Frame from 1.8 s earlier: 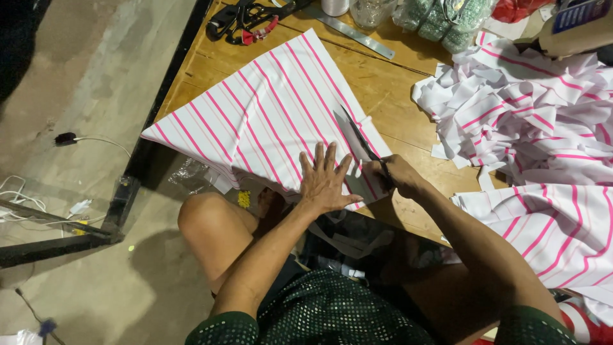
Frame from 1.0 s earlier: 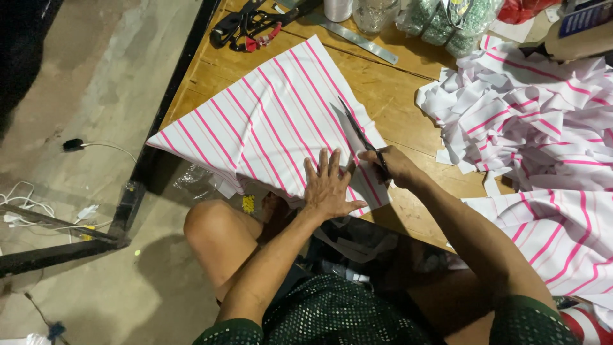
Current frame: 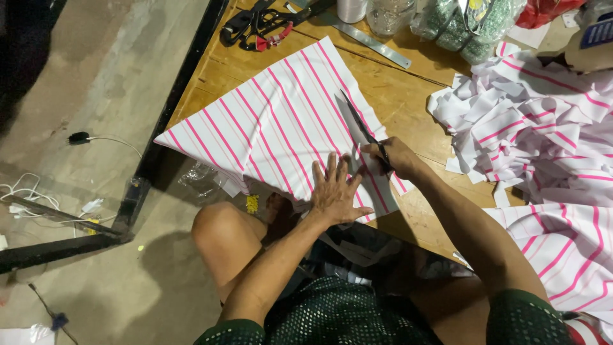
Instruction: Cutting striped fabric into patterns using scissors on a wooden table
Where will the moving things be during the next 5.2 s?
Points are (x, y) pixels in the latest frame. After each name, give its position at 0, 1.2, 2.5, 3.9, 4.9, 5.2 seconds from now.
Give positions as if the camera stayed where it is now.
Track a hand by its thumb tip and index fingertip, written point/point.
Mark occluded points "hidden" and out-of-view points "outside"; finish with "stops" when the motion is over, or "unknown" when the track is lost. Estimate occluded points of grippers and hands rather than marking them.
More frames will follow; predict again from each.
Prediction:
black tailor's scissors: (370, 138) (364, 139) (368, 147) (355, 123) (351, 113) (350, 113)
large pink-striped fabric piece: (284, 131) (291, 139) (301, 147) (298, 149) stops
left hand: (373, 213)/(360, 175) (371, 223)/(366, 189) (314, 150)/(304, 104) stops
right hand: (361, 149)/(372, 159) (357, 153)/(367, 163) (357, 161)/(369, 172) (348, 133)/(360, 145) (340, 121)/(352, 135) (341, 120)/(353, 133)

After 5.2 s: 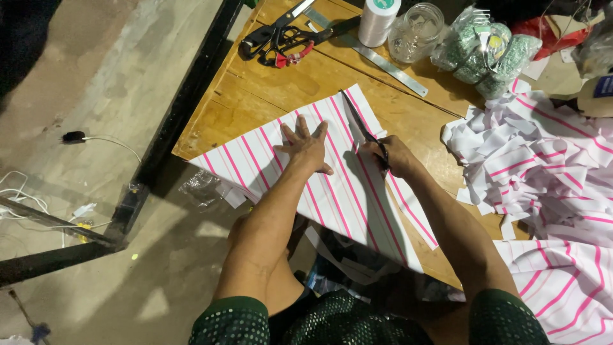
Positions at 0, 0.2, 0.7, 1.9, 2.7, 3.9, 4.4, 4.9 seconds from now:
black tailor's scissors: (370, 137) (368, 134) (371, 151) (356, 184) (356, 184) (356, 184) (356, 184) (367, 155)
large pink-striped fabric piece: (311, 172) (311, 172) (311, 171) (317, 169) (320, 172) (318, 166) (318, 165) (307, 156)
short pink-striped fabric strip: (381, 135) (381, 135) (381, 135) (394, 163) (427, 187) (550, 152) stops
left hand: (330, 172)/(324, 124) (331, 173)/(324, 125) (331, 170)/(323, 123) (333, 170)/(323, 123) (335, 169)/(327, 121) (335, 168)/(327, 121) (318, 178)/(306, 126) (325, 149)/(308, 106)
right hand: (361, 144)/(371, 158) (358, 141)/(368, 156) (369, 166)/(373, 173) (382, 209)/(385, 195) (429, 208)/(425, 183) (362, 242)/(360, 214) (365, 241)/(365, 207) (378, 212)/(377, 181)

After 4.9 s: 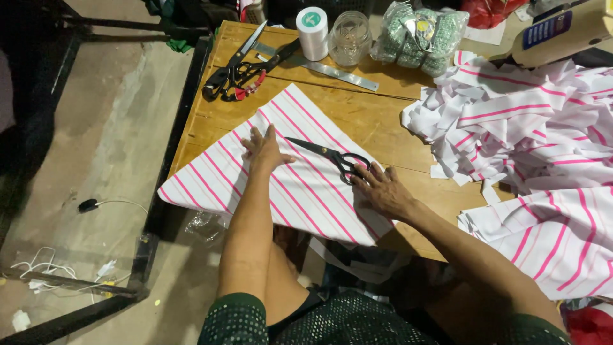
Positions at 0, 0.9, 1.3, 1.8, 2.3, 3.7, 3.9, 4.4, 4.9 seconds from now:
black tailor's scissors: (335, 156) (335, 152) (352, 163) (407, 205) (445, 241) (428, 227) (428, 228) (421, 223) (413, 217)
large pink-striped fabric piece: (280, 171) (281, 168) (277, 164) stops
left hand: (292, 161)/(269, 126) (308, 177)/(289, 134) (305, 168)/(284, 128) (323, 170)/(313, 139) (353, 209)/(334, 169) (356, 219)/(339, 173) (356, 219)/(339, 173) (357, 220)/(342, 174) (357, 221)/(344, 177)
right hand: (360, 207)/(352, 177) (353, 171)/(351, 160) (373, 192)/(365, 189) (427, 236)/(424, 238) (451, 264)/(465, 270) (431, 250)/(447, 256) (429, 250)/(446, 259) (419, 246)/(436, 255) (414, 241)/(431, 248)

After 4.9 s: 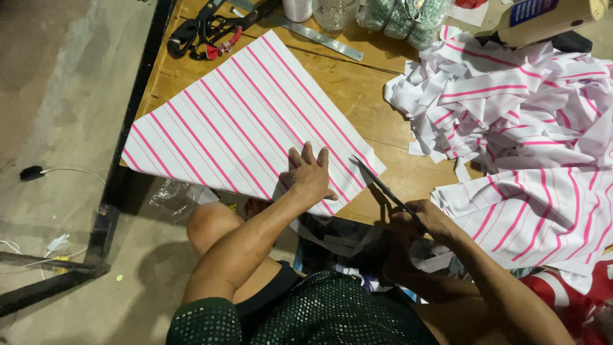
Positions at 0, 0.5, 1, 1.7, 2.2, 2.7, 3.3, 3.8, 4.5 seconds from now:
black tailor's scissors: (391, 195) (384, 190) (377, 185) (370, 179) (364, 174) (358, 166) (352, 157) (346, 150) (338, 141)
left hand: (334, 198)/(323, 152) (335, 200)/(326, 154) (336, 202)/(328, 157) (336, 205)/(330, 160) (336, 208)/(331, 163) (335, 210)/(333, 165) (336, 213)/(333, 167) (336, 214)/(333, 169) (335, 215)/(334, 175)
right hand: (390, 218)/(404, 225) (381, 213)/(392, 217) (375, 205)/(389, 212) (368, 201)/(380, 209) (363, 191)/(375, 200) (356, 183)/(367, 191) (349, 173)/(361, 182) (345, 166)/(356, 175) (339, 157)/(348, 166)

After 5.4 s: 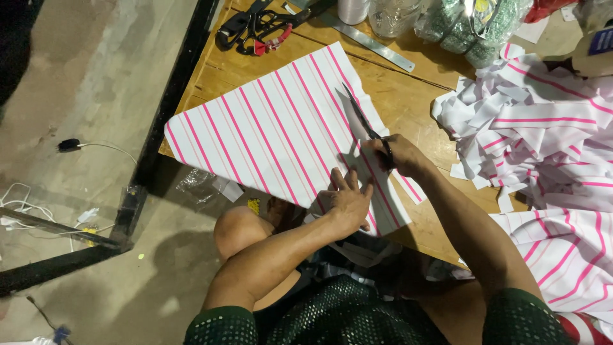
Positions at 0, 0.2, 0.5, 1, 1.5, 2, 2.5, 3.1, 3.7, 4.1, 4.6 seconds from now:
black tailor's scissors: (371, 132) (370, 133) (366, 123) (360, 116) (359, 116) (356, 108) (353, 103) (349, 96) (347, 90) (350, 100) (350, 156)
large pink-striped fabric piece: (292, 139) (292, 140) (291, 139) (291, 140) (292, 141) (293, 144) (291, 146) (290, 146) (290, 145) (291, 145) (285, 151)
left hand: (367, 229)/(370, 187) (367, 229)/(370, 187) (367, 230)/(371, 183) (366, 231)/(370, 185) (349, 145)/(338, 109) (323, 147)/(315, 102) (322, 147)/(314, 102) (321, 148)/(314, 102) (321, 148)/(313, 102) (322, 148)/(314, 102) (322, 145)/(305, 110)
right hand: (363, 142)/(377, 157) (366, 145)/(376, 156) (360, 138)/(373, 150) (354, 126)/(366, 138) (354, 129)/(363, 140) (348, 120)/(358, 133) (347, 112)/(357, 127) (342, 102)/(354, 116) (340, 98)/(352, 110) (348, 116)/(354, 125) (357, 189)/(365, 181)

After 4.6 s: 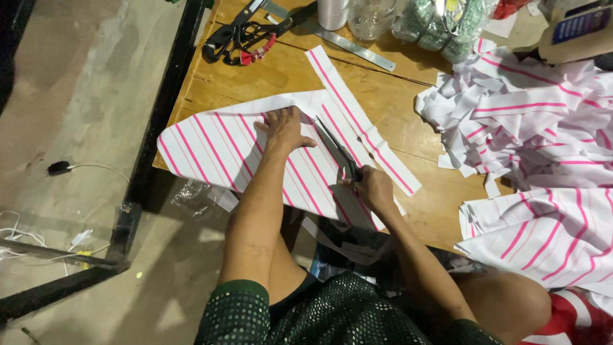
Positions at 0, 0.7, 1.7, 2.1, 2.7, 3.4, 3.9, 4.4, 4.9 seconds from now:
black tailor's scissors: (342, 153) (346, 169) (347, 172) (347, 172) (346, 167) (388, 158) (389, 185) (388, 177) (405, 187)
large pink-striped fabric piece: (278, 153) (279, 147) (279, 145) (279, 145) (275, 147) (284, 157) (289, 140) (287, 137) (288, 133)
long pink-striped fabric strip: (362, 122) (362, 122) (384, 129) (544, 69) (503, 79) stops
left hand: (314, 145)/(295, 112) (302, 125)/(293, 101) (310, 159)/(301, 146) (313, 160)/(303, 143) (316, 173)/(303, 141) (343, 184)/(326, 141) (337, 146)/(322, 110) (322, 84)/(304, 53) (335, 130)/(332, 99)
right hand: (351, 186)/(359, 177) (358, 201)/(364, 187) (398, 131)/(399, 128) (524, 83)/(566, 66) (357, 194)/(362, 185) (394, 191)/(390, 184) (409, 216)/(403, 215) (406, 211)/(397, 209) (416, 216)/(411, 216)

